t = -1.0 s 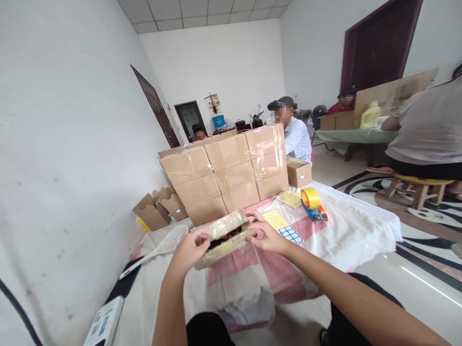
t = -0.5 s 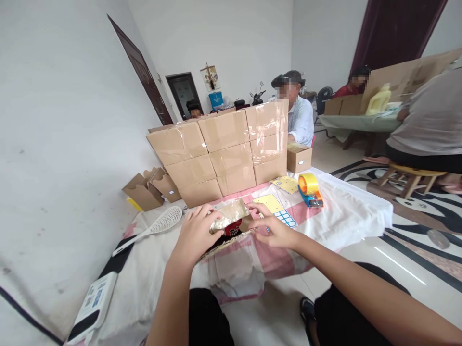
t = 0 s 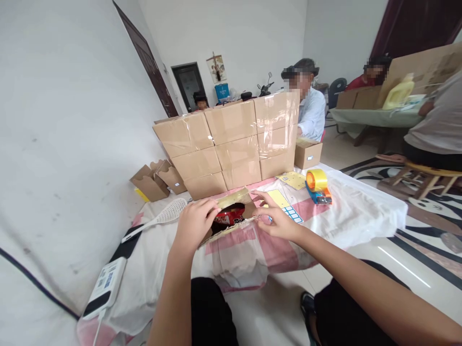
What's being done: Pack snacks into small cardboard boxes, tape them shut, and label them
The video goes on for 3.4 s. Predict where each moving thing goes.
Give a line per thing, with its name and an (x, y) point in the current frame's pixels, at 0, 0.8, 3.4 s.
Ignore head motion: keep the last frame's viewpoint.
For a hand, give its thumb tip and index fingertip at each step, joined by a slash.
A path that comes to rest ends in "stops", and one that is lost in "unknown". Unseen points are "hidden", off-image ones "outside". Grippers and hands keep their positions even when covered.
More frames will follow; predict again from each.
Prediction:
small cardboard box with yellowish tape: (228, 218) (223, 209) (215, 212)
tape dispenser with yellow tape roll: (318, 187) (318, 187) (271, 203)
left hand: (217, 207)/(218, 212) (223, 204)/(220, 207) (269, 212)/(271, 216)
right hand: (259, 221)/(253, 221) (246, 203)/(249, 199) unknown

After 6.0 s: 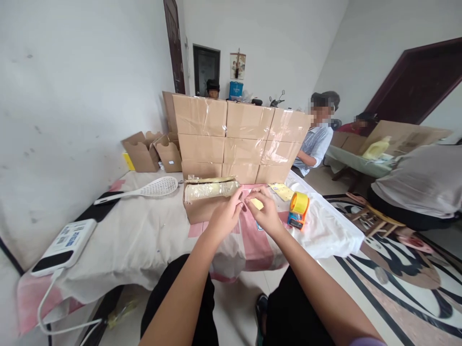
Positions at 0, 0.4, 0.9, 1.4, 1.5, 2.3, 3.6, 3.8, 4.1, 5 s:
small cardboard box with yellowish tape: (208, 199) (217, 197) (214, 196) (216, 198) (217, 198) (218, 199) (221, 203) (217, 202) stops
yellow sheet of blue-bordered labels: (257, 208) (257, 208) (257, 208) (257, 208) (257, 208) (257, 208) (257, 208) (257, 208) (264, 212) (275, 209)
left hand: (241, 204)/(242, 186) (214, 190)/(214, 179) (223, 200)/(224, 186) (222, 198)/(220, 184) (223, 199)/(221, 186) (220, 205)/(230, 192) (237, 202)/(240, 197) (261, 223)/(264, 218) (269, 240)/(269, 226) (265, 227)/(267, 209)
right hand: (246, 200)/(245, 201) (252, 176)/(250, 181) (226, 180)/(228, 180) (234, 168)/(237, 174) (238, 163)/(240, 171) (268, 181)/(276, 174) (287, 204)/(292, 200) (267, 220)/(279, 212) (272, 218)/(274, 215) (272, 217)/(267, 220)

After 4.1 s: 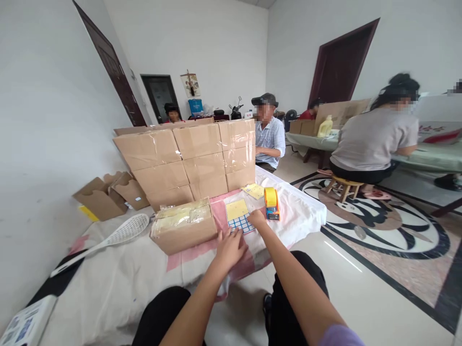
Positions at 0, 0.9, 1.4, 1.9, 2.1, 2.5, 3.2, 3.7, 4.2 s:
yellow sheet of blue-bordered labels: (239, 216) (241, 213) (231, 211) (239, 213) (236, 210) (236, 210) (228, 221) (230, 212) (228, 214)
left hand: (245, 243)/(243, 229) (232, 233)/(232, 215) (222, 228)/(221, 219) (224, 227)/(223, 222) (225, 225)/(224, 219) (219, 223)/(222, 223) (218, 221)/(223, 219) (222, 225)/(228, 220) (220, 222)/(222, 219)
right hand: (245, 220)/(247, 217) (233, 223)/(232, 227) (222, 226)/(223, 228) (226, 225)/(227, 228) (227, 222)/(229, 227) (225, 224)/(227, 227) (222, 232)/(224, 236) stops

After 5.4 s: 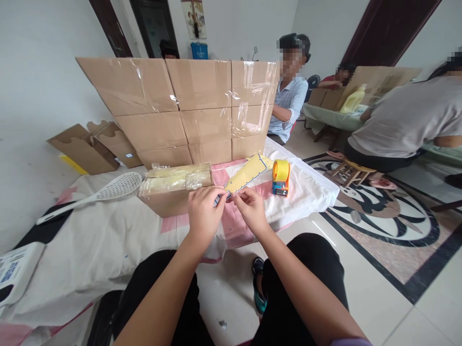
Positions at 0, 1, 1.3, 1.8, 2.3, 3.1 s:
small cardboard box with yellowish tape: (175, 189) (175, 189) (175, 189) (185, 188) (184, 188) (185, 192)
yellow sheet of blue-bordered labels: (243, 178) (240, 194) stops
left hand: (225, 194)/(226, 196) (216, 190)/(209, 192) (218, 190)/(212, 191) (175, 177)/(152, 173) (173, 179)/(153, 171) (167, 183)/(149, 171)
right hand: (231, 194)/(233, 198) (236, 190)/(236, 185) (225, 186)/(223, 188) (229, 185)/(224, 185) (218, 189)/(216, 189) (202, 210)/(211, 166)

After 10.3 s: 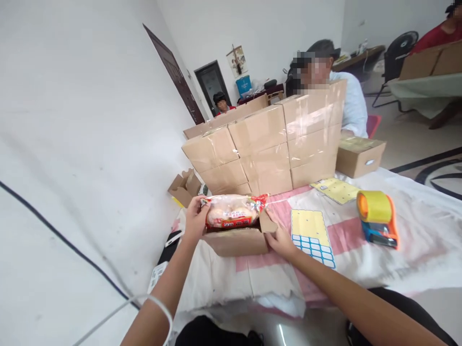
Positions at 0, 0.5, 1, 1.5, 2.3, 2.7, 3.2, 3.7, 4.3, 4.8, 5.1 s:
tape dispenser with yellow tape roll: (378, 219) (378, 219) (378, 219) (378, 219) (378, 219) (378, 219) (378, 219) (378, 219) (378, 219) (377, 217) (367, 216)
yellow sheet of blue-bordered labels: (312, 237) (312, 237) (312, 237) (301, 245) (303, 236) stops
red and clear snack bag: (233, 210) (236, 222) (235, 223) (235, 224) (235, 224) (235, 224) hidden hidden hidden hidden hidden
left hand: (204, 202)/(201, 199) (221, 233)/(228, 221) unknown
right hand: (266, 231)/(265, 209) (272, 229)/(265, 208) (280, 211)/(277, 203) (297, 198)/(292, 201) (272, 209)/(266, 213) (260, 228)/(249, 218) (256, 232)/(248, 224) (252, 226)/(256, 199) (264, 215)/(258, 202) (385, 208)/(415, 197) (361, 215)/(368, 219)

